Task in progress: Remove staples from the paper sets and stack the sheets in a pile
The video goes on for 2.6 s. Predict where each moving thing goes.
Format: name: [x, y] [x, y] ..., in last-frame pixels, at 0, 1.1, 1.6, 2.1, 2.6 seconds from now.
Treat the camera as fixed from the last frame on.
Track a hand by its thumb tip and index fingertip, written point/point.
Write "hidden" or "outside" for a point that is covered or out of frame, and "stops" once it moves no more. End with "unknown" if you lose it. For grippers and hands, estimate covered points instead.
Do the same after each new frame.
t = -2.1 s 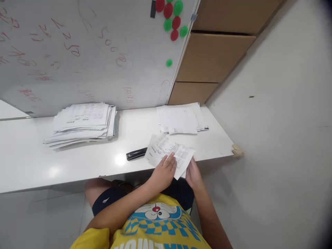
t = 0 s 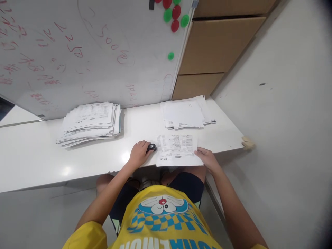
densely printed paper set: [178, 150] [174, 154] [176, 154] [187, 114] [183, 114]
paper set with blank face: [92, 114] [92, 114] [92, 114] [88, 117] [113, 121]
left hand: [152, 150]/[150, 145] [153, 151]/[151, 148] [153, 151]/[150, 148] [113, 127]/[108, 119] [115, 132]/[121, 125]
right hand: [193, 151]/[190, 150] [191, 153]/[186, 152] [194, 149]/[191, 148] [201, 118]/[200, 115] [169, 132]/[166, 129]

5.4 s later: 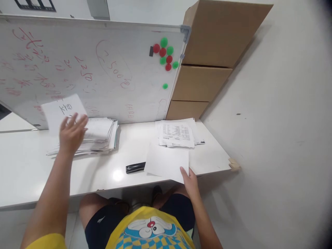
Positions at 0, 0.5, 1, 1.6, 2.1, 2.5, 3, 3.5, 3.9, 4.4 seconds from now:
paper set with blank face: [167, 163] [185, 163] [185, 170] [176, 173] [169, 174] [170, 176] [171, 175] [166, 176] [166, 177] [183, 133]
sheet with large handwritten characters: [65, 114] [79, 135] stops
left hand: [94, 129]/[94, 125] [138, 167]/[130, 143] [161, 173]/[162, 171] [155, 175]/[156, 170] [144, 169]/[147, 161] [142, 167]/[145, 158] [144, 168]/[146, 161] [144, 169]/[147, 162] [144, 168]/[148, 163] [104, 145]/[99, 137]
right hand: [180, 169]/[180, 165] [192, 170]/[192, 168] [195, 170]/[196, 166] [191, 173]/[188, 171] [183, 175]/[181, 174] [183, 175]/[179, 173] [185, 174]/[182, 173] [181, 175]/[178, 174] [180, 174]/[177, 174] [195, 137]/[194, 136]

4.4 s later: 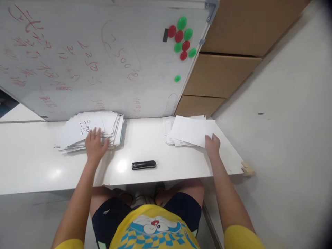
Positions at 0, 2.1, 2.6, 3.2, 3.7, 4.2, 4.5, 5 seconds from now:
sheet with large handwritten characters: [83, 129] hidden hidden hidden hidden [206, 161] [195, 155] [208, 160]
paper set with dark printed stripe: hidden [191, 180] [182, 168] [199, 160] [189, 158] [189, 165] [184, 168] [191, 163]
sheet with faint handwriting: hidden [177, 164] [89, 116] [93, 128] stops
left hand: [109, 141]/[104, 132] [186, 183]/[187, 180] [94, 127]/[104, 125] [135, 149]/[128, 133] [175, 165]/[167, 150] [182, 156]/[166, 138] [179, 154]/[166, 139] [170, 153]/[166, 147]
right hand: [206, 136]/[204, 135] [198, 175]/[196, 167] [194, 176]/[194, 169] [213, 171]/[212, 163] [209, 166]/[208, 159] [214, 168]/[212, 163] [207, 175]/[203, 161] [208, 168]/[208, 162]

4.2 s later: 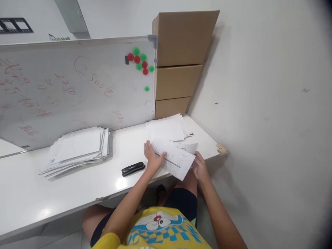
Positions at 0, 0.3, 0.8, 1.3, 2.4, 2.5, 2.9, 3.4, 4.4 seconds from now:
sheet with large handwritten characters: [181, 150] [172, 148] [181, 149] hidden hidden hidden hidden hidden hidden
paper set with dark printed stripe: [173, 159] [169, 162] [172, 157] [174, 153] [162, 170] [161, 170] [159, 170] [169, 137] [166, 131]
left hand: [165, 152]/[149, 140] [163, 151]/[150, 142] [153, 152]/[150, 148] [156, 159]/[157, 155] [139, 169]/[143, 162] [139, 169]/[143, 162] [137, 170]/[144, 164] [122, 171]/[125, 163] [107, 158]/[102, 150]
right hand: [192, 156]/[191, 152] [185, 162]/[183, 152] [186, 157]/[187, 152] [188, 151]/[190, 145] [174, 163]/[172, 165] [173, 163]/[171, 165] [171, 163]/[169, 164] [179, 133]/[179, 136] [168, 150]/[167, 145]

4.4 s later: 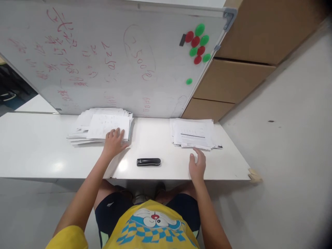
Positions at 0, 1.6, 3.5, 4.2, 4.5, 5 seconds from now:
sheet with faint handwriting: [108, 125] [181, 167] hidden hidden hidden hidden
paper set with faint gray table: hidden [100, 119] [201, 167] [190, 170] [182, 168] [180, 172]
left hand: [126, 141]/[123, 132] [119, 127]/[114, 124] [178, 161]/[177, 152] [165, 171]/[166, 162] [151, 162]/[153, 152] [150, 163]/[151, 158]
right hand: [193, 154]/[193, 148] [192, 169]/[192, 164] [212, 171]/[211, 166] [205, 175]/[202, 170] [197, 175]/[194, 170] [197, 178]/[192, 171]

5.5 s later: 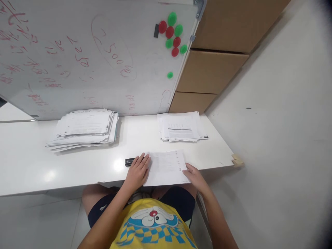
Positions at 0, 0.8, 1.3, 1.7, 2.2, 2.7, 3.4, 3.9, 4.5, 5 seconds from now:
paper set with faint gray table: [167, 168] [181, 130] [181, 125] stops
sheet with printed paragraphs: [86, 122] [86, 122] [86, 122] [84, 124] [149, 157] [166, 166] [177, 171] [178, 169] [178, 169] [184, 171]
sheet with gray number columns: hidden hidden hidden hidden [82, 122] [82, 122] [84, 121] [88, 122] [127, 126] [182, 165]
left hand: [146, 169]/[152, 157] [146, 168]/[150, 157] [116, 144]/[113, 134] [102, 131]/[98, 127] [151, 172]/[153, 157] [104, 128]/[97, 123] [106, 135]/[103, 125] [99, 133]/[99, 128] [126, 138]/[128, 130] [194, 197]/[201, 176]
right hand: [182, 171]/[177, 164] [197, 137]/[193, 133] [201, 137]/[204, 131] [203, 151]/[202, 147] [157, 158]/[153, 154] [183, 168]/[183, 160] [193, 174]/[192, 165] stops

